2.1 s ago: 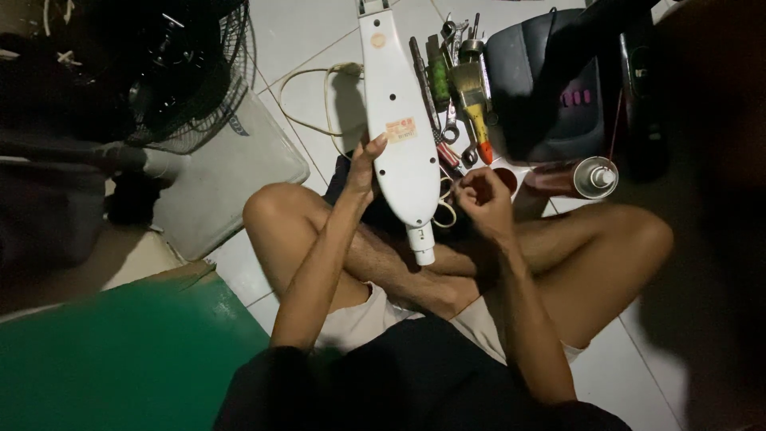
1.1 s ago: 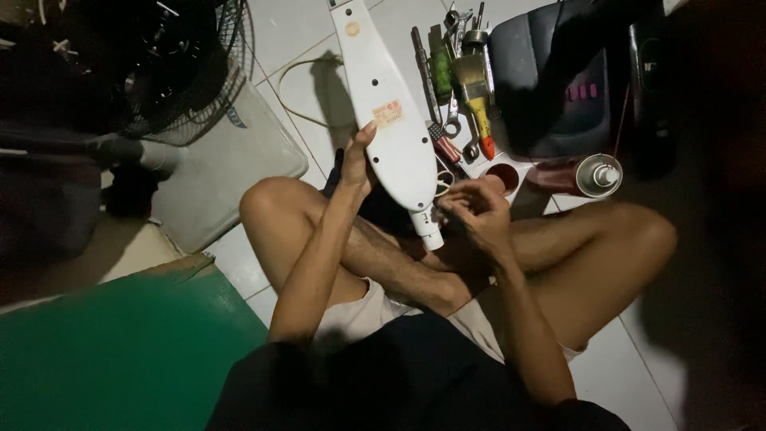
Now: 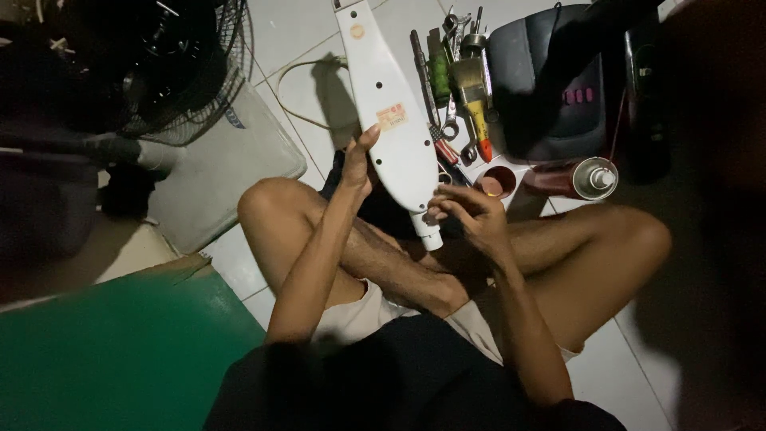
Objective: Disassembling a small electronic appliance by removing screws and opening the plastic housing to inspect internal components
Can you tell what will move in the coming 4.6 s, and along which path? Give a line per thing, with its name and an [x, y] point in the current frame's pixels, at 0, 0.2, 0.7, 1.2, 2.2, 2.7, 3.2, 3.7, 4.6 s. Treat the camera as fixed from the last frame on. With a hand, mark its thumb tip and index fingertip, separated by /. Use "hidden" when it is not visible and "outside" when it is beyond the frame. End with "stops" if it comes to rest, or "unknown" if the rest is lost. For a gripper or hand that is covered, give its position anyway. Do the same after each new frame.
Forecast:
white plastic fan control housing: [390, 116] [389, 117] [390, 117] [391, 117] [393, 117] [394, 118] [391, 117] [396, 117] [435, 106]
left hand: [380, 119]/[385, 114] [382, 120]/[385, 114] [384, 119]/[389, 112] [383, 120]/[388, 119] [383, 120]/[389, 112] [385, 123]/[388, 109] [381, 123]/[387, 116] [312, 126]/[328, 117] [252, 274]/[275, 275]
right hand: [443, 203]/[442, 190] [443, 206]/[443, 198] [470, 188]/[476, 175] [444, 204]/[444, 196] [422, 215]/[425, 209] [420, 214]/[424, 207] [429, 215]/[441, 209] [412, 232]/[415, 234] [441, 222]/[445, 222]

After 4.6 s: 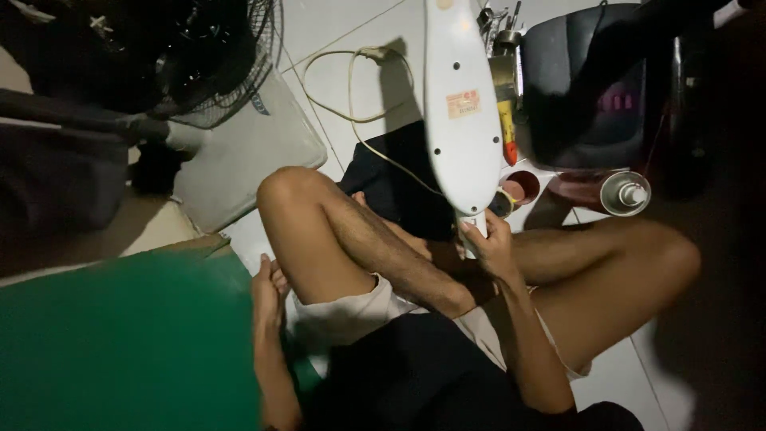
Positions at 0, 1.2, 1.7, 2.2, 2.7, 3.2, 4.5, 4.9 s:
white plastic fan control housing: [462, 103] [476, 103] [468, 102] [465, 105] [440, 110] [379, 109] [409, 120] [400, 119]
long black-handled screwdriver: [480, 189] [480, 189] [480, 189] [480, 189] [480, 189] [480, 189] [518, 277] [493, 258]
left hand: [267, 257]/[289, 259] [186, 208]/[158, 203] [255, 224]/[260, 218] [267, 247]/[296, 254] [370, 184]/[374, 151] [395, 164]/[390, 150] [414, 182]/[392, 147] [416, 177]/[382, 144]
right hand: [457, 223]/[462, 222] [464, 221]/[468, 223] [463, 219]/[468, 222] [464, 220]/[467, 220] [438, 230]/[445, 227] [465, 213]/[463, 215] [580, 306]/[607, 289] [535, 273]/[563, 259]

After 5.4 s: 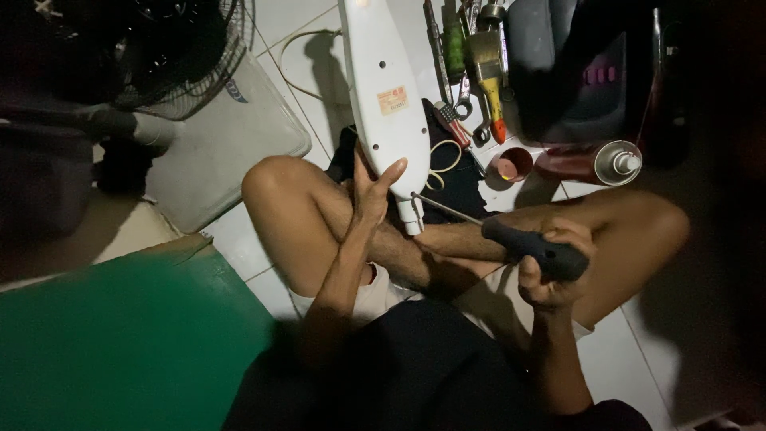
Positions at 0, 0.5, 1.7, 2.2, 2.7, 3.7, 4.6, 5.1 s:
white plastic fan control housing: [387, 98] [395, 102] [404, 102] stops
long black-handled screwdriver: [497, 231] [479, 233] [484, 217] [499, 210] [487, 221] [481, 222] [480, 217] [475, 220]
left hand: [409, 159]/[367, 126] [416, 164]/[370, 127] [417, 164]/[377, 136] [418, 163]/[383, 136] [416, 164]/[387, 138] [430, 156]/[383, 130] [426, 159]/[390, 133] [427, 154]/[383, 130]
right hand: [524, 255]/[551, 237] [494, 272]/[511, 236] [519, 242]/[508, 210] [518, 223]/[539, 196] [510, 248]/[515, 220] [538, 218]/[509, 201] [524, 233]/[497, 200] [520, 223]/[479, 194]

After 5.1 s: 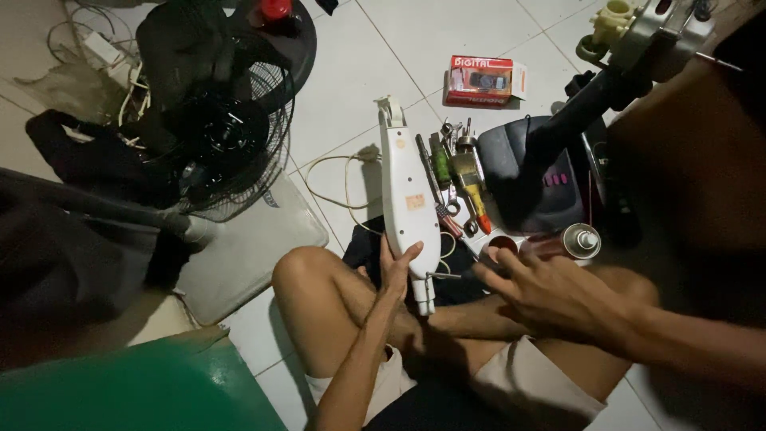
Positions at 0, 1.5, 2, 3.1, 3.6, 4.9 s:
white plastic fan control housing: [409, 201] [407, 151] [402, 156] [399, 158] [399, 157] [405, 159]
long black-handled screwdriver: [475, 278] [477, 232] [476, 228] [468, 234] [472, 237] [475, 239]
left hand: [429, 238]/[390, 223] [426, 191]/[385, 180] [423, 192]/[382, 185] [418, 199]/[377, 193] stops
right hand: [512, 282]/[476, 260] [512, 229]/[502, 216] [524, 235]/[512, 224] [492, 239]/[488, 236] [486, 244]/[477, 238] [490, 250]/[488, 246]

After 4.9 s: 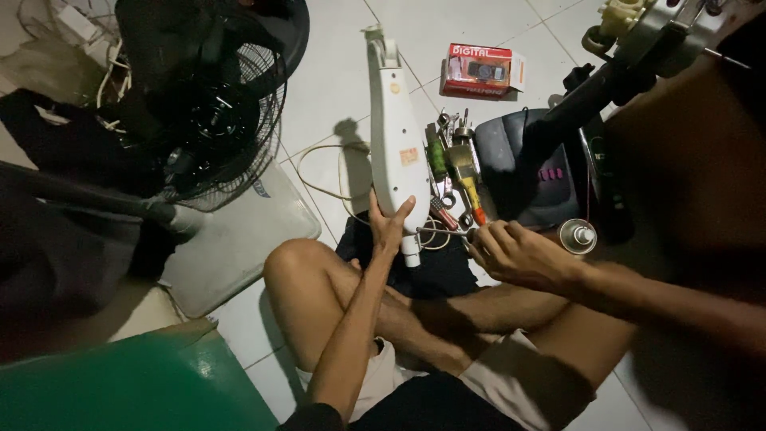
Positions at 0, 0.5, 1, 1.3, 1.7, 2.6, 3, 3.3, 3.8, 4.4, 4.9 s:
white plastic fan control housing: [400, 151] [395, 151] [398, 153] [397, 152] [398, 160] [408, 165] [404, 164] [374, 161] [371, 160] [410, 166] [403, 175]
long black-handled screwdriver: [470, 235] [470, 240] [469, 239] [474, 236] [468, 242] [477, 253] [476, 247] [505, 204] [439, 239] [462, 241] [462, 241]
left hand: [417, 196]/[375, 186] [417, 195]/[373, 182] [414, 200]/[374, 182] [416, 200]/[372, 185] [416, 203]/[372, 187] [420, 213]/[379, 189] [418, 211]/[376, 190] [392, 202]/[348, 194] [396, 201]/[349, 193] [441, 219]/[387, 202] [420, 212]/[410, 203]
right hand: [485, 246]/[484, 242] [495, 245]/[478, 228] [476, 254]/[485, 245] [496, 243]/[491, 231] [488, 243]/[489, 241] [478, 260]/[493, 272] [481, 254]/[496, 264] [505, 219]/[525, 220] [437, 253]/[446, 238] [408, 262]/[440, 210] [438, 277]/[424, 241]

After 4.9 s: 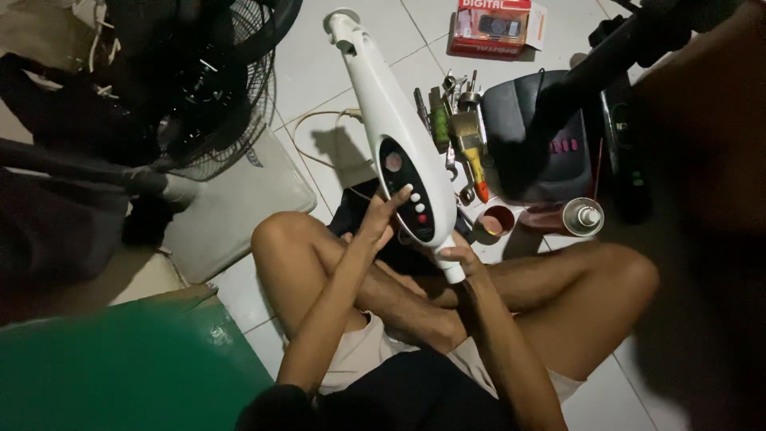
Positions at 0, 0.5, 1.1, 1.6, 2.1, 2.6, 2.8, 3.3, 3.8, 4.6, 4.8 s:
white plastic fan control housing: [399, 146] [341, 145] [359, 151] [395, 173] [405, 189] stops
black cloth: [395, 242] [395, 242] [395, 242] [450, 214] [503, 215] [469, 225] [466, 224] [449, 215] [451, 214] [465, 219] [474, 221]
left hand: [414, 187]/[406, 177] [361, 162]/[353, 162] [370, 164]/[367, 158] [408, 189]/[391, 180] [419, 200]/[401, 197] [422, 205]/[388, 186] [416, 204]/[399, 173] [423, 205]/[422, 201] [426, 211]/[418, 184] [430, 211]/[430, 187] [413, 198]/[413, 182]
right hand: [432, 255]/[421, 216] [433, 219]/[433, 207] [435, 224]/[431, 206] [447, 241]/[447, 233] [486, 210]/[475, 200] [474, 213]/[472, 205] [472, 207]/[466, 197] [458, 208]/[468, 183] [459, 208]/[466, 190] [483, 205]/[479, 193] [498, 200]/[497, 191]

